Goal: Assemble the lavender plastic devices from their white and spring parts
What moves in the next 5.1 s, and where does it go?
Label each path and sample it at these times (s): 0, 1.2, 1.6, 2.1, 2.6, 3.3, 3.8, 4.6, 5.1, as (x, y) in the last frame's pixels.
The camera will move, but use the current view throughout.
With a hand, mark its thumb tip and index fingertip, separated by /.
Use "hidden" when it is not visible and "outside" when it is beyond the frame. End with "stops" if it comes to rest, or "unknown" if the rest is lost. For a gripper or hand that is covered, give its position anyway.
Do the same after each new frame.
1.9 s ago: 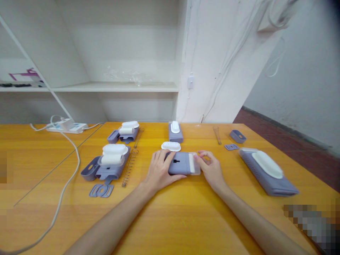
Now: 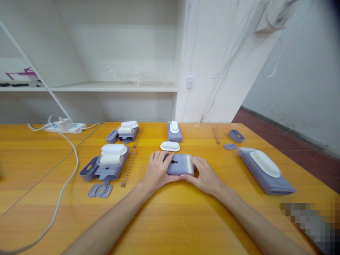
white oval brush: (170, 146) (170, 146) (170, 146) (168, 146) (164, 150) (167, 149) (174, 154) (176, 161) (172, 153)
left hand: (181, 176)/(174, 154) (164, 154)/(168, 149) (163, 151)/(165, 143) (170, 154)/(169, 145) (158, 150)/(160, 150) (164, 156)/(162, 147) (169, 159)/(170, 151) (172, 165)/(176, 156) (164, 155)/(164, 149)
right hand: (183, 176)/(187, 165) (186, 170)/(182, 159) (186, 169)/(183, 159) (186, 170)/(183, 159) (187, 169)/(183, 160) (188, 167)/(184, 159) (187, 168)/(186, 153) (184, 175)/(187, 150) (185, 177)/(186, 152)

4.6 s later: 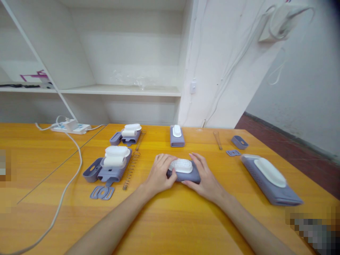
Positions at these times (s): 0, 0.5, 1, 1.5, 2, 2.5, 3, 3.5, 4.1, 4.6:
lavender device body: (183, 174) (179, 168) stops
white oval brush: (181, 166) (175, 158) (174, 157) (175, 158) (176, 158) (176, 158) (177, 158) (178, 159) stops
left hand: (175, 170)/(179, 161) (167, 159)/(167, 153) (178, 165)/(168, 152) (176, 165)/(167, 153) (175, 164)/(167, 153) (179, 168)/(169, 151) (178, 170)/(169, 153) (179, 172)/(170, 156) (173, 159)/(168, 157) (169, 156)/(167, 157)
right hand: (186, 180)/(190, 155) (188, 182)/(189, 156) (188, 182)/(188, 157) (189, 182)/(188, 158) (192, 182)/(187, 161) (189, 180)/(189, 158) (188, 181)/(190, 156) (189, 181)/(189, 157) (193, 179)/(188, 158) (200, 171)/(195, 158)

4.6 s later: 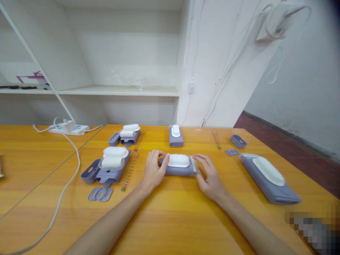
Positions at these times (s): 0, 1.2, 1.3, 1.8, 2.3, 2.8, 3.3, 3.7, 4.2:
lavender device body: (177, 168) (173, 159) (173, 158) (170, 156) stops
clear plastic cap: (194, 166) (186, 157) (186, 157) (183, 155) stops
white oval brush: (177, 160) (171, 153) (171, 153) (168, 150) stops
metal coil spring: (217, 140) (217, 140) (216, 140) (215, 142) (221, 148) (202, 159) (189, 166) (195, 161) (209, 150)
flat lavender slotted plate: (232, 152) (232, 152) (228, 152) (220, 157) (209, 164) (193, 175) (190, 189) (185, 177) (183, 172)
left hand: (168, 156)/(166, 158) (173, 164)/(169, 151) (173, 164)/(169, 151) (169, 161)/(166, 149) (169, 161)/(166, 148) (171, 162)/(169, 151) (194, 209)/(190, 189) (185, 183)/(181, 180) (177, 168)/(179, 162)
right hand: (199, 172)/(193, 158) (211, 156)/(213, 148) (212, 156)/(214, 149) (212, 156)/(215, 152) (213, 157)/(215, 157) (192, 168)/(191, 169) (200, 166)/(191, 159) (206, 159)/(203, 156) (206, 162)/(201, 157)

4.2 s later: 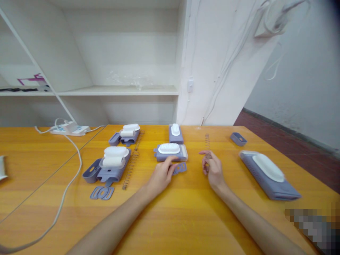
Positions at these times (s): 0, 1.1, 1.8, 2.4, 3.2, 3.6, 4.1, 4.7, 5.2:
metal coil spring: (207, 147) (200, 159) (193, 175) (198, 173) (193, 166) (196, 170) (193, 171) (184, 177) (173, 173)
right hand: (206, 160)/(201, 155) (187, 167)/(189, 157) (184, 173)/(179, 165) (183, 170)/(181, 162) (182, 171)/(180, 162) (180, 172)/(181, 166) (179, 174)/(181, 167) (181, 173)/(179, 165) (181, 170)/(181, 168)

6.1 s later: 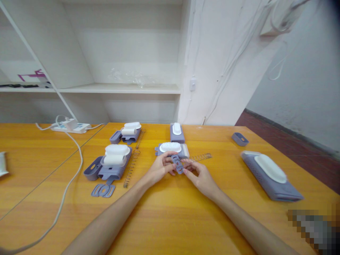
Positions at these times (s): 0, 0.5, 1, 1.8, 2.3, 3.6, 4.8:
metal coil spring: (197, 159) (194, 152) (201, 149) (225, 134) (230, 136) (201, 151) (197, 152)
flat lavender slotted plate: (177, 164) (175, 162) (191, 148) (223, 127) (228, 130) (200, 141) (199, 139)
lavender oval end cap: (240, 140) (240, 140) (240, 140) (240, 140) hidden (186, 166) (185, 174)
left hand: (179, 166)/(177, 154) (176, 162)/(173, 154) (177, 160)/(176, 158) (178, 161)/(177, 162) (178, 162)/(177, 163) (185, 177)/(181, 170) (189, 184)/(184, 170)
right hand: (183, 169)/(180, 163) (198, 163)/(196, 157) (206, 155)/(202, 147) (223, 137)/(226, 139) (230, 140)/(235, 142) (195, 162)/(190, 157) (191, 162)/(191, 152)

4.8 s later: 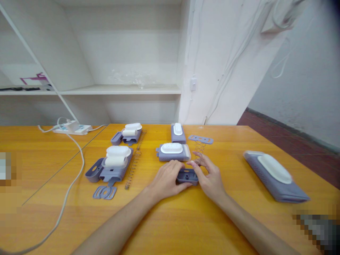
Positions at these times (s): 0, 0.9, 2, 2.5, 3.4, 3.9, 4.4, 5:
lavender device body: (173, 154) (173, 154) (173, 154) (173, 154) (179, 156) (182, 159) (194, 150) (183, 158)
clear plastic cap: (187, 152) hidden hidden hidden (194, 155) (195, 164) (208, 160) (200, 158)
white oval brush: (172, 148) (172, 148) (172, 148) (172, 148) (179, 150) (181, 151) (198, 144) (183, 151)
metal coil spring: (199, 153) (193, 164) (186, 167) (191, 165) (175, 149) (169, 146) (170, 148) (172, 149)
flat lavender slotted plate: (201, 140) (198, 153) (185, 156) (197, 153) (188, 143) (179, 140) (181, 141) (182, 143)
lavender oval end cap: (187, 176) (187, 177) (187, 175) (185, 174) (161, 159) (157, 157) (159, 158) (160, 159)
left hand: (192, 186)/(186, 171) (192, 185)/(187, 167) (188, 183)/(186, 168) (190, 182)/(184, 170) (156, 149)/(160, 148) (152, 147)/(155, 146) unknown
right hand: (193, 164)/(193, 153) (186, 169)/(189, 167) (183, 173)/(184, 170) (185, 172)/(187, 168) (189, 167)/(191, 155) (188, 169)/(191, 152) (196, 161)/(203, 145) (196, 165)/(199, 147)

